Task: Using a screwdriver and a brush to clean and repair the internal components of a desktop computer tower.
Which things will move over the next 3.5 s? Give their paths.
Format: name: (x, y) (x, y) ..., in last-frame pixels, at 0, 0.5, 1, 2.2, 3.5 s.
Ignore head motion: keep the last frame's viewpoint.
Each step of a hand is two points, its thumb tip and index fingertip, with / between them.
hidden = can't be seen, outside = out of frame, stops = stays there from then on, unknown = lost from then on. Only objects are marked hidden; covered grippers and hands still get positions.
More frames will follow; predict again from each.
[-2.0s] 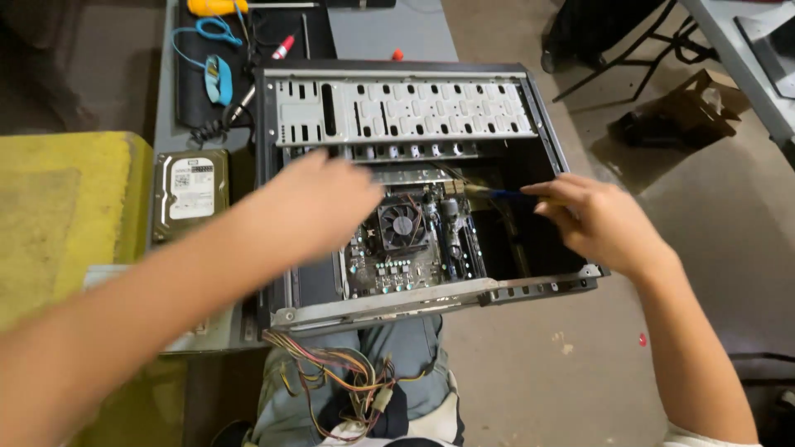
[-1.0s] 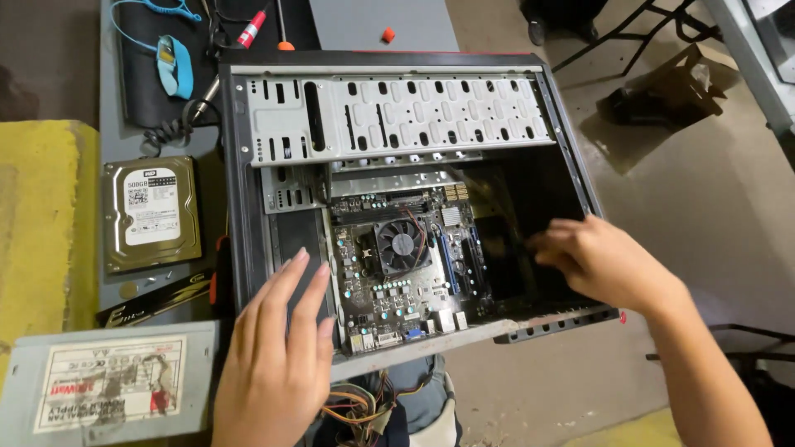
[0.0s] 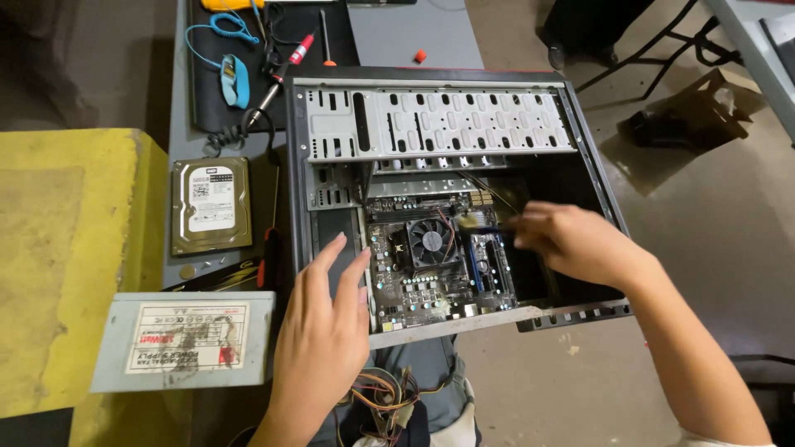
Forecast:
blue brush with yellow handle tip: (499, 228) (533, 257) (504, 249) (412, 270) (393, 236)
left hand: (356, 294)/(364, 257) (357, 295)/(364, 263) (359, 297)/(364, 265) (326, 295)/(347, 263) (305, 282)/(349, 249)
right hand: (527, 238)/(511, 223) (549, 256)/(530, 250) (535, 255)/(514, 250) (410, 259)/(413, 262) (404, 272)/(409, 259)

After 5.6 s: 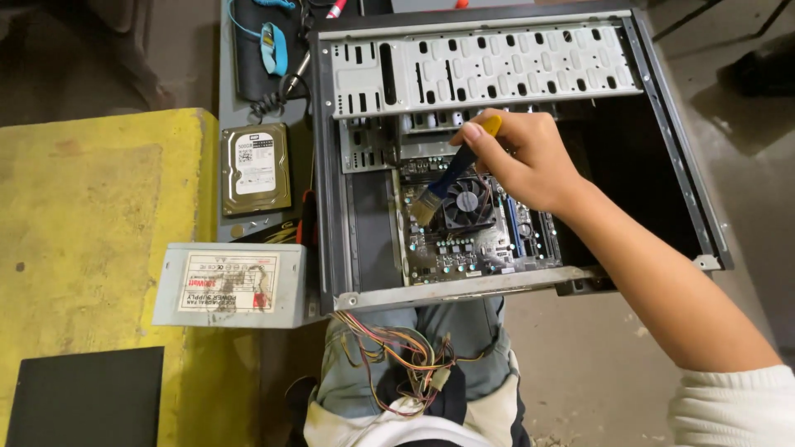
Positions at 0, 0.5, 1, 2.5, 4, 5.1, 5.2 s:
blue brush with yellow handle tip: (455, 170) (506, 216) (412, 177) (434, 238) (394, 259) (390, 194) (390, 200)
right hand: (468, 130)/(460, 150) (498, 222)/(514, 221) (421, 193)/(422, 180) (426, 222)/(429, 227) (398, 244)/(398, 245) (450, 195)/(411, 213) (449, 200)/(414, 218)

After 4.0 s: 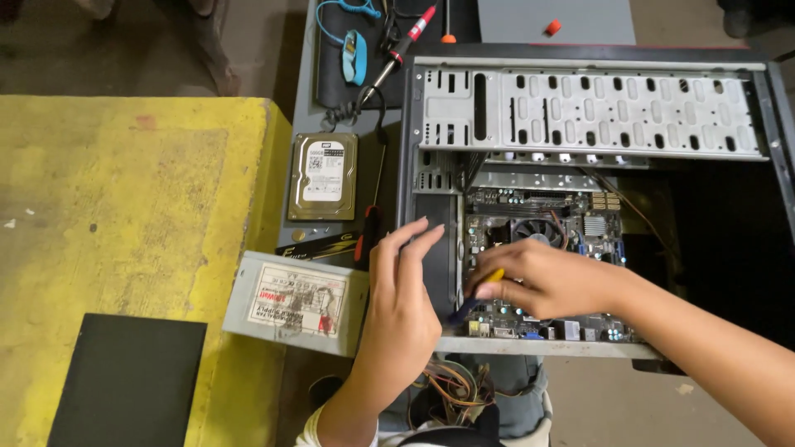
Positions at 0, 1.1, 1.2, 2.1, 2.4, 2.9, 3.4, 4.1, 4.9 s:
blue brush with yellow handle tip: (468, 304) (467, 231) (465, 236) (456, 246) (451, 255) (478, 208) (470, 216) (490, 239) (486, 260)
left hand: (413, 273)/(440, 234) (400, 280)/(431, 243) (399, 279)/(431, 243) (400, 275)/(433, 246) (398, 275)/(434, 244) (400, 277)/(435, 248) (401, 279)/(436, 252) (406, 273)/(435, 246) (406, 273)/(419, 237)
right hand: (476, 291)/(472, 289) (531, 241)/(486, 254) (528, 245)/(488, 258) (522, 245)/(472, 247) (506, 258)/(475, 267) (517, 226)/(485, 213) (521, 235)/(476, 228) (497, 253)/(491, 245) (488, 269)/(479, 268)

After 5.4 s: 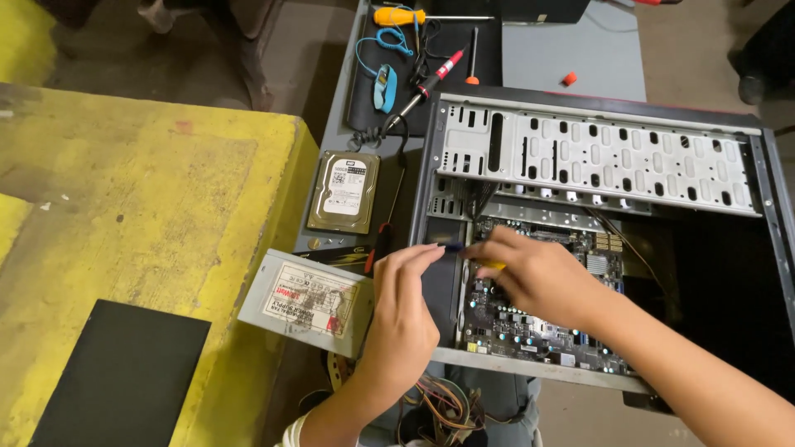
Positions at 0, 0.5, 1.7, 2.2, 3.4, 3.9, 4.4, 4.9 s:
blue brush with yellow handle tip: (465, 252) (464, 240) (482, 236) (486, 296) (489, 213) (478, 234) (467, 302) (462, 247)
left hand: (419, 278)/(438, 251) (419, 278)/(435, 254) (400, 287)/(418, 248) (405, 284)/(424, 253) (414, 285)/(432, 266) (412, 285)/(429, 264) stops
right hand: (489, 276)/(472, 269) (477, 263)/(461, 237) (536, 249)/(507, 232) (542, 277)/(516, 282) (514, 251)/(501, 240) (518, 264)/(490, 246) (524, 289)/(487, 289) (527, 279)/(488, 249)

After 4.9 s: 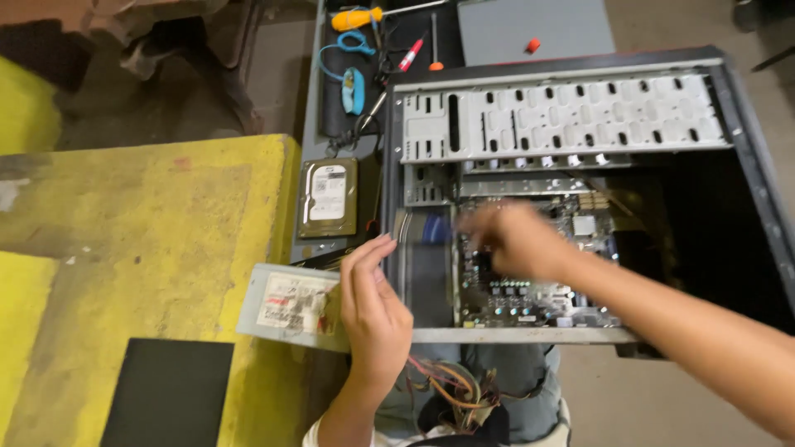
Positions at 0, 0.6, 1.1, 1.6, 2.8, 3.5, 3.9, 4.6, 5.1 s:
blue brush with yellow handle tip: (441, 228) (447, 237) (454, 216) (447, 238) (454, 207) (454, 286) (453, 251) (441, 199) (443, 290)
right hand: (507, 250)/(466, 227) (509, 249)/(476, 251) (505, 240)/(482, 242) (487, 249)/(468, 244) (494, 243)/(480, 239) (508, 260)/(470, 264) (519, 249)/(477, 247) (493, 235)/(462, 217) (487, 266)/(452, 274)

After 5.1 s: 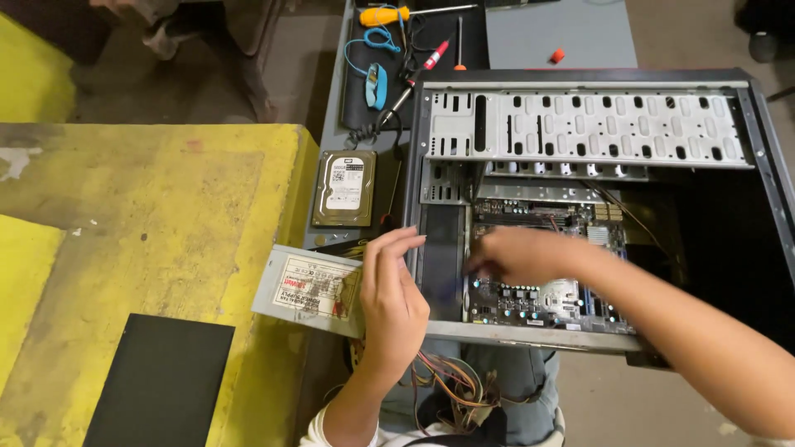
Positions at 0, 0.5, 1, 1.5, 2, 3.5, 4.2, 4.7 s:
blue brush with yellow handle tip: (455, 286) (457, 221) (461, 287) (468, 199) (464, 289) (466, 213) (455, 280) (473, 240)
right hand: (500, 265)/(465, 271) (513, 238)/(472, 232) (505, 272)/(484, 271) (516, 245)/(489, 239) (485, 262)/(472, 267) (450, 220)/(465, 223) (445, 296)/(447, 300) (447, 249)/(468, 251)

